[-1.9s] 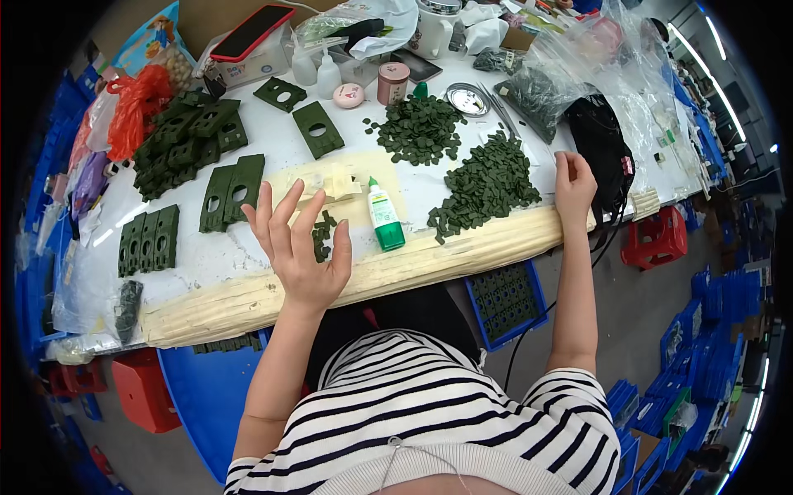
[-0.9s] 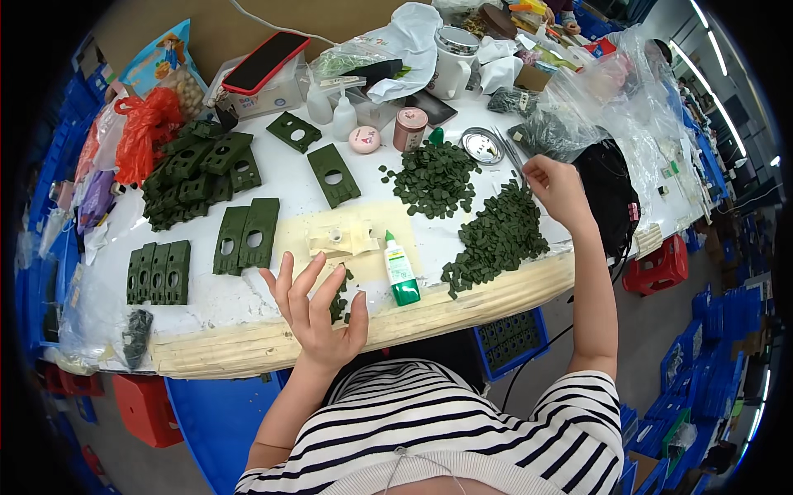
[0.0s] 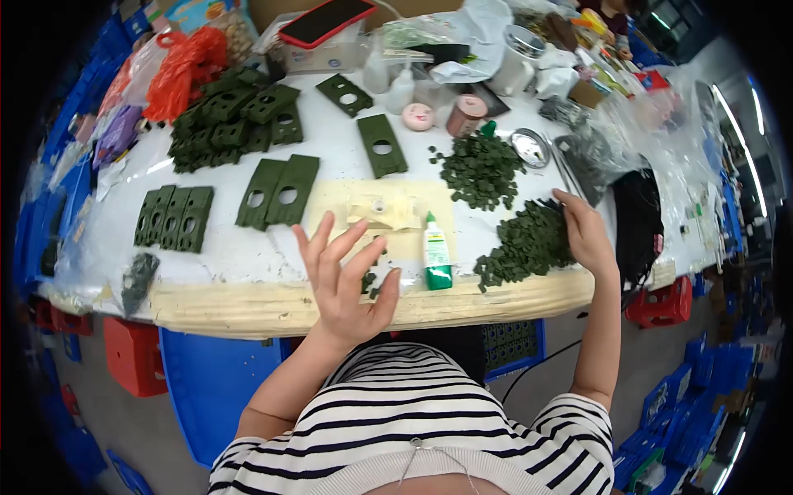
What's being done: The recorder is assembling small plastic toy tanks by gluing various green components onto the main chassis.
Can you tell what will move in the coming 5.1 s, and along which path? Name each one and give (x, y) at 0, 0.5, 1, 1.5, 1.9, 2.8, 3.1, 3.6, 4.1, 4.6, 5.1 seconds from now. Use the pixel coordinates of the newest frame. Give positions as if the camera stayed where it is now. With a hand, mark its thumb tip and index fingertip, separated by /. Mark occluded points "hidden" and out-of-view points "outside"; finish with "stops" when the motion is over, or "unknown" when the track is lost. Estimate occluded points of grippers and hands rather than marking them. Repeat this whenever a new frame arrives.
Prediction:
clear plastic bag: (123, 272) (123, 272) (108, 267) (179, 267) (190, 248) (227, 263) (220, 248) (250, 263) (264, 259) (256, 257) (255, 250)
bunch of small green plastic parts: (139, 281) (139, 281) (133, 278) (225, 329) (222, 302) (197, 282) (180, 288) (209, 288) (223, 284) (234, 291) (247, 287)
left hand: (388, 269)/(380, 241) (178, 278)/(151, 270) (86, 287)/(90, 278) (149, 287)/(150, 283) (153, 279)/(153, 264) (153, 284)/(160, 273) (116, 289)/(123, 275) (162, 286)/(172, 269) (168, 277)/(179, 280) (169, 272)/(179, 275) (172, 255)/(178, 261)
right hand: (569, 207)/(559, 192) (599, 201)/(591, 183) (547, 191)/(522, 171) (166, 277)/(157, 227) (147, 239)/(167, 217) (198, 282)/(226, 268) (251, 255)/(249, 271) (309, 295)/(301, 299) (325, 290)/(318, 295) (345, 262)/(329, 288) (347, 266)/(331, 289)

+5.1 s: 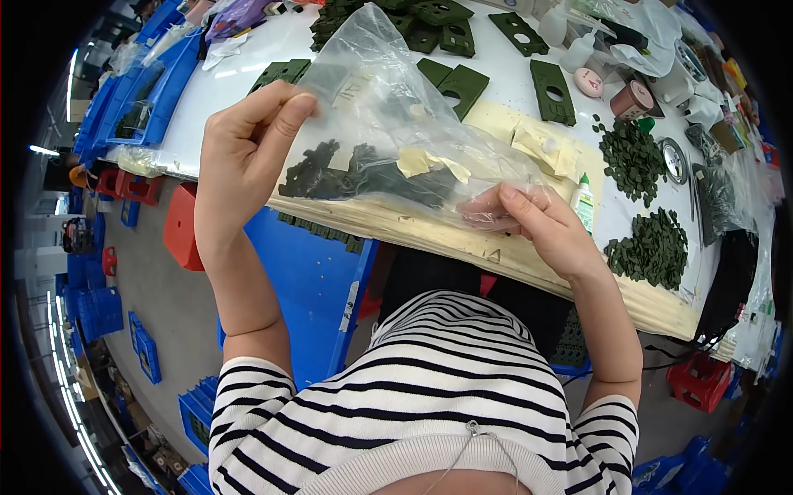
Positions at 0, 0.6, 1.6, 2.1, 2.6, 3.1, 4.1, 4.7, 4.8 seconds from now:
clear plastic bag: (396, 139) (403, 143) (419, 114) (440, 111) (467, 114) (413, 85) (386, 69) (419, 72) (421, 75)
bunch of small green plastic parts: (368, 177) (405, 181) (429, 159) (453, 169) hidden hidden (469, 204) stops
left hand: (309, 100)/(310, 114) (301, 139)/(310, 97) (332, 112)/(364, 90) (347, 92)/(381, 76) (367, 78)/(398, 60) (307, 45)/(345, 39) (279, 80)/(300, 54) (328, 51)/(366, 39) (337, 51)/(374, 40)
right hand: (503, 186)/(469, 206) (499, 184)/(465, 205) (445, 225)/(453, 159) (446, 217)/(458, 137) (433, 213)/(433, 132) (428, 216)/(422, 161) (453, 168)/(464, 102) (424, 193)/(392, 96) (412, 183)/(395, 77)

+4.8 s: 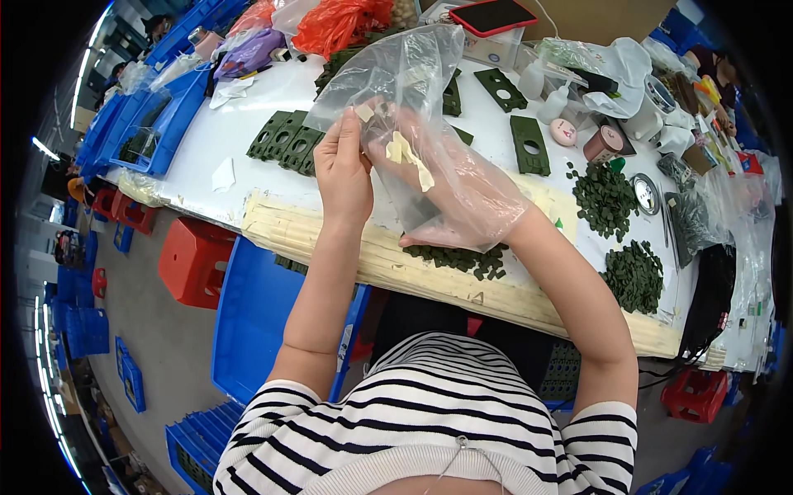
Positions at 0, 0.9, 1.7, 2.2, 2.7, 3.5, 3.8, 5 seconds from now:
clear plastic bag: (415, 139) (419, 140) (425, 142) (409, 141) (399, 132) (384, 117) (413, 70) (623, 206)
left hand: (344, 113)/(375, 102) (351, 98)/(384, 110) (349, 83)/(384, 83) (325, 67)/(362, 59) (293, 52)/(323, 33) (261, 59)/(293, 33) (279, 91)/(312, 54) (484, 242)/(488, 161)
right hand: (405, 235)/(393, 141) (395, 220)/(375, 138) (409, 231)/(388, 161) (425, 250)/(411, 192) (441, 263)/(436, 209) (436, 246)/(451, 182) (473, 135)/(500, 77) (622, 214)/(624, 184)

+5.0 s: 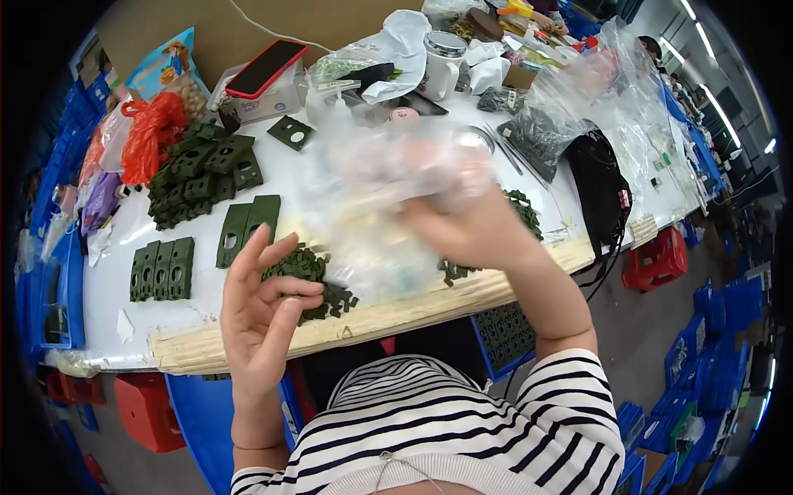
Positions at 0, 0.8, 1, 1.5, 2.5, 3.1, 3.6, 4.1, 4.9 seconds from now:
clear plastic bag: (390, 192) (642, 161) (642, 165) (675, 185) (524, 334) (506, 324) (524, 318) (498, 316) (529, 311)
left hand: (295, 299)/(264, 229) (193, 302)/(195, 277) (193, 298)/(197, 275) (200, 301)/(204, 279) (480, 343)/(484, 326) (482, 309)/(479, 300) (479, 315)/(481, 298) (478, 315)/(478, 324) (492, 355)/(493, 302)
right hand: (396, 199)/(376, 173) (626, 162)/(658, 174) (624, 173)/(645, 187) (678, 199)/(683, 205) (525, 344)/(515, 345) (529, 331)/(516, 343) (552, 318)/(556, 335) (461, 291)/(459, 284) (546, 296)/(535, 292)

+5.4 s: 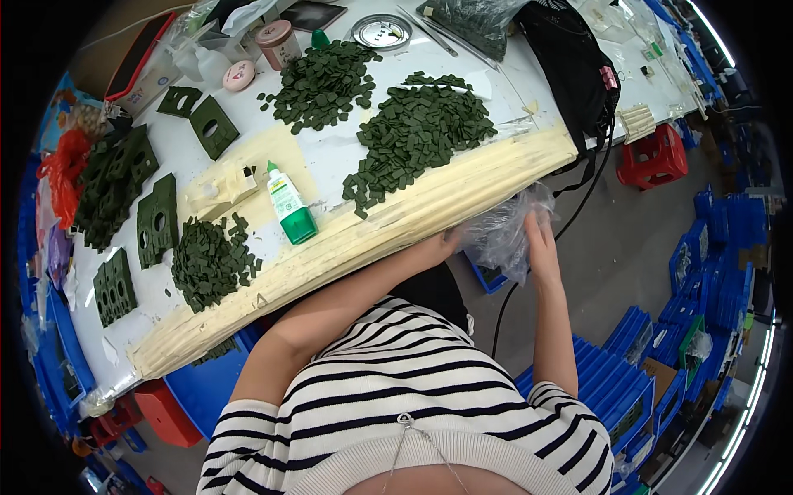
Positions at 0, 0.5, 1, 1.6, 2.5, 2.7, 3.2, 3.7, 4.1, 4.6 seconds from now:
clear plastic bag: (506, 235) (491, 249) (475, 255) (686, 105) hidden hidden hidden hidden hidden hidden
left hand: (458, 233)/(463, 216) (486, 267)/(467, 211) (469, 253)/(474, 245) (619, 376)/(679, 456) unknown
right hand: (521, 220)/(523, 205) (494, 227)/(488, 218) (479, 274)/(504, 211) (705, 96)/(713, 111) (660, 58)/(654, 47) (670, 62)/(658, 44) (535, 70)/(510, 46) (338, 196)/(289, 209) (342, 191)/(300, 194) (349, 148)/(319, 142)

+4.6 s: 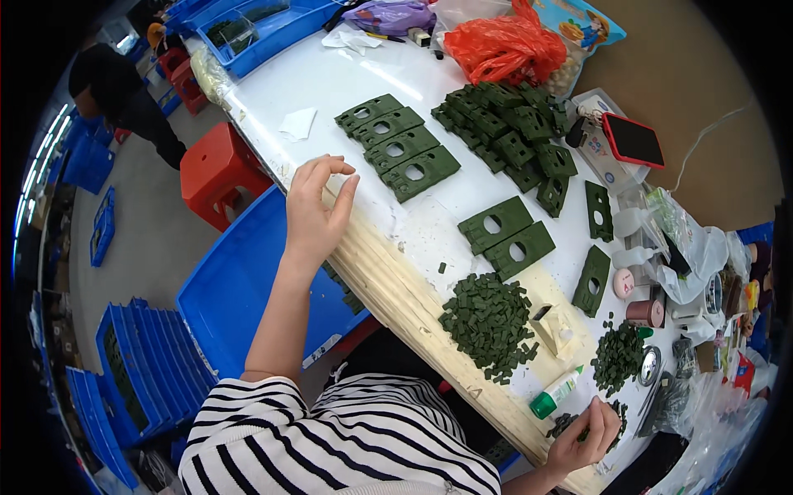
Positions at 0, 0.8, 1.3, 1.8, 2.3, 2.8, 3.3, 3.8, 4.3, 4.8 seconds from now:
green toy tank chassis: (421, 173) (421, 173) (431, 172) (521, 357) (509, 338) (508, 326) (512, 332) (513, 337) (511, 338) (512, 349)
small green hatch piece: hidden hidden hidden hidden hidden (593, 356) (579, 372) (565, 364) (561, 359) (543, 354)
left hand: (350, 176)/(344, 169) (402, 197)/(391, 177) (421, 198)/(416, 183) (486, 372)/(534, 327) (492, 378)/(522, 309) (498, 358)/(525, 295) (502, 363)/(530, 303) (504, 367)/(531, 307) (503, 370)/(530, 310) (505, 380)/(535, 325)
right hand: (593, 414)/(597, 399) (582, 415)/(578, 390) (566, 416)/(570, 401) (522, 392)/(569, 352) (595, 387)/(613, 376) (598, 363)/(602, 356) (580, 375)/(588, 360) (566, 367)/(567, 354) (562, 365)/(564, 352) (542, 365)/(549, 357)

